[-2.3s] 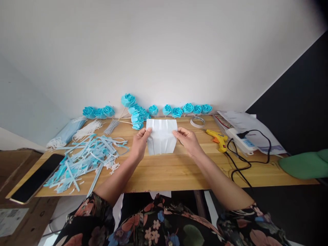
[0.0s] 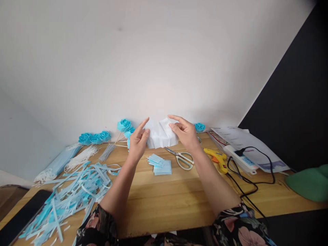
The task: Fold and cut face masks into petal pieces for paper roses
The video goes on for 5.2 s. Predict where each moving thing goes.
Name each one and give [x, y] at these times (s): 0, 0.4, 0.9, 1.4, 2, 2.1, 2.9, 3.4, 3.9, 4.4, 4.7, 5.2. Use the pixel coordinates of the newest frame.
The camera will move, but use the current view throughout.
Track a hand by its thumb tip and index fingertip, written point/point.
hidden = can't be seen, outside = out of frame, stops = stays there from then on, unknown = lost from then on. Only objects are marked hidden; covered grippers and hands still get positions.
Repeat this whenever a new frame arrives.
pale blue face mask sheet: [161, 133] [159, 121] [160, 127] [161, 133] [157, 134] [156, 135] [162, 135] [162, 138] [166, 140] [169, 135] [169, 135] [171, 137]
left hand: [149, 129]/[148, 119] [151, 131]/[151, 124] [150, 132]/[149, 124] [148, 129]/[147, 132] [142, 125]/[141, 132] [142, 124]/[140, 132] [153, 130]/[156, 132] [159, 136]/[157, 143] [162, 138]/[160, 141] [160, 138]/[155, 144] [162, 141]/[156, 145] [167, 144]/[160, 146]
right hand: [170, 124]/[167, 116] [171, 126]/[169, 126] [171, 128]/[168, 121] [174, 125]/[173, 127] [170, 126]/[167, 121] [168, 127]/[166, 121] [165, 130]/[165, 115] [162, 138]/[162, 118] [169, 127]/[170, 131] [174, 123]/[173, 126] [174, 122]/[174, 127] [174, 123]/[175, 128]

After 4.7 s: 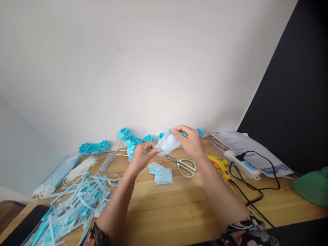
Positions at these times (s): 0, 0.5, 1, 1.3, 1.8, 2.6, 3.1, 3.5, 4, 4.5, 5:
pale blue face mask sheet: [168, 143] [170, 145] [165, 156] [163, 158] [162, 158] [157, 153] [159, 154] [160, 155] [161, 155] [164, 158] [165, 161]
left hand: [162, 149]/[155, 153] [166, 152]/[160, 155] [163, 164]/[160, 171] [162, 168]/[157, 173] [160, 168]/[153, 173] [147, 161]/[148, 160] [152, 163]/[152, 163] [155, 164]/[152, 159] [158, 165]/[155, 168] [165, 171]/[159, 176] [168, 177]/[162, 182]
right hand: [172, 130]/[172, 135] [172, 131]/[174, 136] [163, 140]/[164, 144] [159, 145]/[161, 148] [158, 145]/[160, 148] [160, 141]/[160, 143] [160, 142]/[160, 143] [160, 142]/[160, 143] [160, 143]/[160, 144] [160, 143]/[160, 145] [159, 145]/[159, 149]

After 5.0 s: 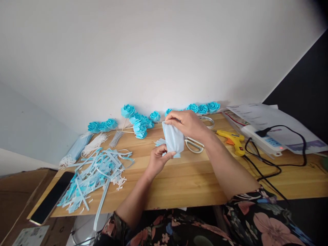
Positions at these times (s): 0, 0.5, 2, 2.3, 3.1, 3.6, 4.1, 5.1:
pale blue face mask sheet: [173, 137] [170, 133] [163, 145] [165, 145] [179, 138] [170, 135] [159, 141] [161, 147]
left hand: [176, 152]/[170, 157] [169, 144]/[166, 149] [160, 139]/[161, 141] [164, 141]/[163, 144] [177, 152]/[173, 157] [156, 140]/[159, 134] [157, 139]/[158, 137] [155, 139]/[156, 141]
right hand: [166, 120]/[167, 125] [167, 120]/[168, 123] [158, 135]/[159, 140] [157, 132]/[159, 137] [172, 121]/[172, 126] [165, 122]/[165, 125] [155, 139]/[150, 128] [161, 150]/[160, 145]

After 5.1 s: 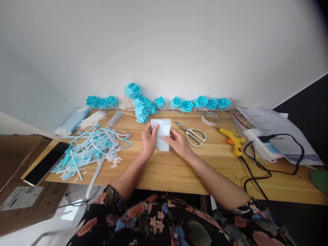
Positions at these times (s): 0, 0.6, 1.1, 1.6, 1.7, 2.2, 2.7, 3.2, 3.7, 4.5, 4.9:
pale blue face mask sheet: [162, 134] [169, 141] [172, 141] [170, 139] [167, 136] [159, 130] [169, 140] stops
left hand: [158, 124]/[158, 127] [168, 131]/[167, 132] [176, 136]/[173, 135] [173, 134]/[170, 134] [170, 131]/[168, 131] [159, 123]/[158, 125] [171, 132]/[169, 133] [175, 135]/[171, 137] [174, 135]/[172, 137] stops
right hand: [161, 137]/[160, 132] [171, 129]/[171, 133] [174, 128]/[175, 130] [178, 124]/[178, 131] [174, 127]/[176, 136] [162, 141]/[171, 149] [171, 129]/[172, 134] [174, 128]/[176, 136] [177, 128]/[175, 133] [178, 126]/[179, 134] [178, 126]/[182, 136]

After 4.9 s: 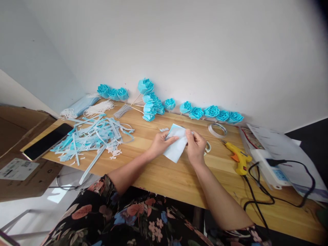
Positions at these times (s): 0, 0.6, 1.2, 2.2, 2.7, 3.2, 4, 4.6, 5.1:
pale blue face mask sheet: [176, 143] [176, 141] [175, 139] [172, 137] [171, 136] [170, 135] [177, 146] [184, 137] [185, 141]
left hand: [180, 137]/[177, 138] [178, 135]/[176, 136] [177, 133]/[174, 136] [174, 130]/[172, 131] [173, 129]/[171, 131] [172, 129]/[170, 131] [182, 141]/[177, 143] [181, 140]/[171, 145] [183, 146]/[178, 147]
right hand: [187, 131]/[188, 142] [186, 132]/[186, 142] [184, 132]/[185, 144] [177, 134]/[182, 146] [178, 133]/[182, 146] [178, 133]/[183, 145] [181, 132]/[181, 135] [199, 125]/[196, 129] [196, 126]/[193, 130]

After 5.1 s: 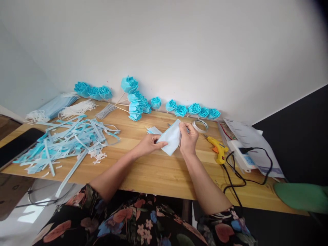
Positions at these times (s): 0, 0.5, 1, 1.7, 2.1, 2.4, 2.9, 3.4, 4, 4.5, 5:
pale blue face mask sheet: [170, 138] [160, 141] [150, 126] [145, 126] [148, 125] [147, 126] [145, 124] [145, 107] [148, 105] [151, 107] [150, 111]
white-handled scissors: [184, 140] [184, 140] [184, 140] [184, 140] [184, 140] [179, 141] [181, 153] [179, 166] [170, 153] [168, 147] [167, 144]
left hand: [169, 143]/[164, 145] [166, 136]/[164, 137] [149, 120]/[149, 121] [144, 116]/[144, 119] [145, 117]/[146, 117] [145, 118]/[146, 117] [144, 116]/[146, 117] [141, 100]/[144, 103] [144, 98]/[146, 100] [148, 99]/[150, 102] [146, 103]/[148, 105]
right hand: [180, 123]/[178, 126] [164, 132]/[163, 131] [153, 139]/[158, 122] [156, 135]/[153, 127] [183, 134]/[181, 131] [180, 142]/[180, 137] [178, 146]/[178, 134] [184, 144]/[166, 139] [173, 140]/[156, 139] [170, 136]/[156, 135] [170, 135]/[155, 134]

